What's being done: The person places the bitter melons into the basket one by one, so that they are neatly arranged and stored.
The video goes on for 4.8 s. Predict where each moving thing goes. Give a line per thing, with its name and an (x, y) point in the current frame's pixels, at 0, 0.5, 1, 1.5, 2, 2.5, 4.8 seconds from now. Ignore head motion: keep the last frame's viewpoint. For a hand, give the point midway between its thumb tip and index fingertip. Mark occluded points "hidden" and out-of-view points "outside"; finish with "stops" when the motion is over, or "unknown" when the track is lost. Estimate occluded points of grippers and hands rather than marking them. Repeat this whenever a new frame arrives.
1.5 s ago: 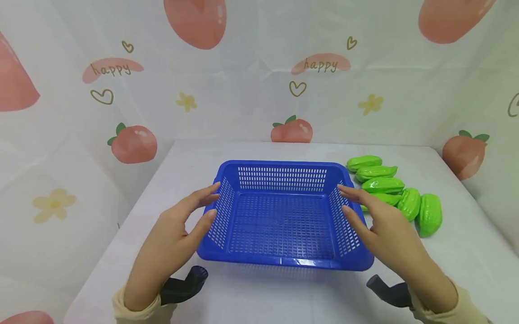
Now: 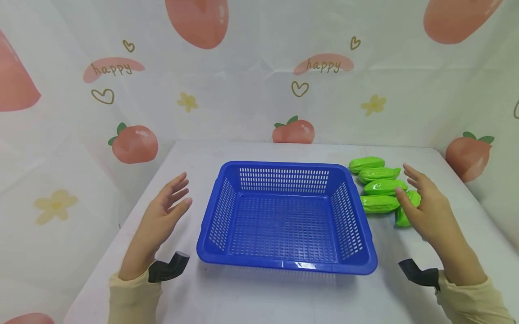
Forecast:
left hand: (185, 186) (192, 192) (196, 193) (201, 195) (204, 198) (205, 202) (211, 202)
right hand: (402, 176) (412, 179) (425, 185) (435, 190) (441, 197) (447, 200) unknown

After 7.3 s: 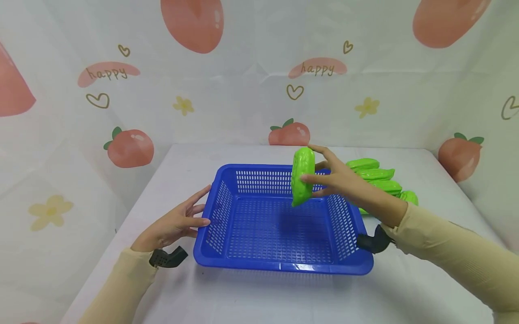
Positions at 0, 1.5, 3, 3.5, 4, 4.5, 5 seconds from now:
green bitter melon: (302, 176) (255, 205) (239, 212) stops
right hand: (304, 161) (252, 193) (236, 200) stops

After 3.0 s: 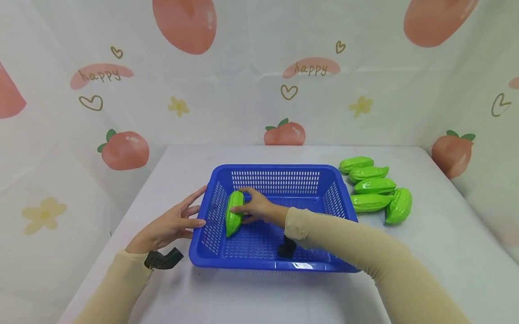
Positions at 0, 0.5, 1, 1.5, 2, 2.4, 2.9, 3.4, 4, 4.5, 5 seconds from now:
right hand: (231, 200) (228, 201) (228, 201) (228, 200) (228, 200) (228, 199) (228, 200) (228, 199) (235, 196) (259, 172) (310, 146)

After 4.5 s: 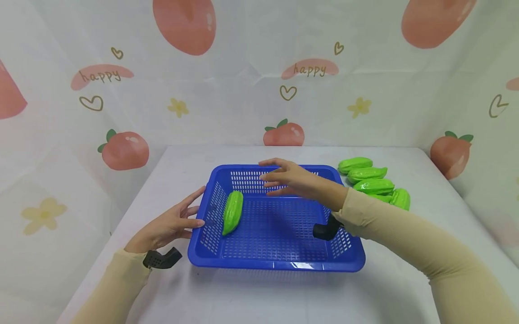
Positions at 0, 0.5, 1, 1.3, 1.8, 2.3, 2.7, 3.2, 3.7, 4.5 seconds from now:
green bitter melon: (401, 200) (401, 200) (401, 200) (401, 200) (401, 200) (401, 200) (401, 200) (396, 207) (401, 204) (400, 154)
right hand: (258, 172) (309, 146) (373, 138) (407, 154) (426, 182) (411, 191) (407, 194) (403, 196) (407, 191) (412, 143)

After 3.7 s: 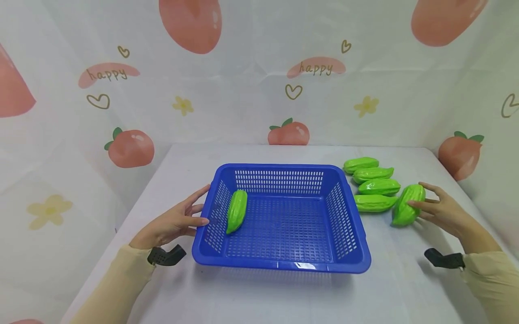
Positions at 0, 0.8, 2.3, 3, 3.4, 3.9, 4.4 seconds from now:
green bitter melon: (409, 205) (410, 154) (279, 173) (261, 203) (258, 209) (256, 210) (254, 210)
right hand: (415, 192) (421, 143) (281, 160) (259, 191) (255, 197) stops

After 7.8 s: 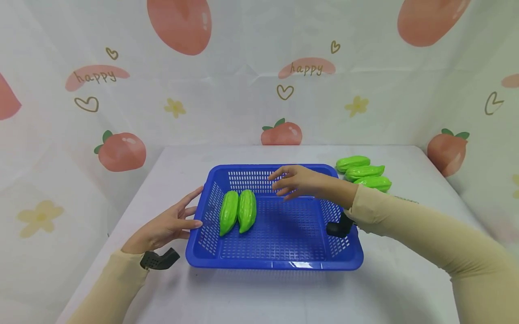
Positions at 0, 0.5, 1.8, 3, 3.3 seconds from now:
right hand: (269, 183) (306, 159) (365, 182) (362, 201) (361, 201)

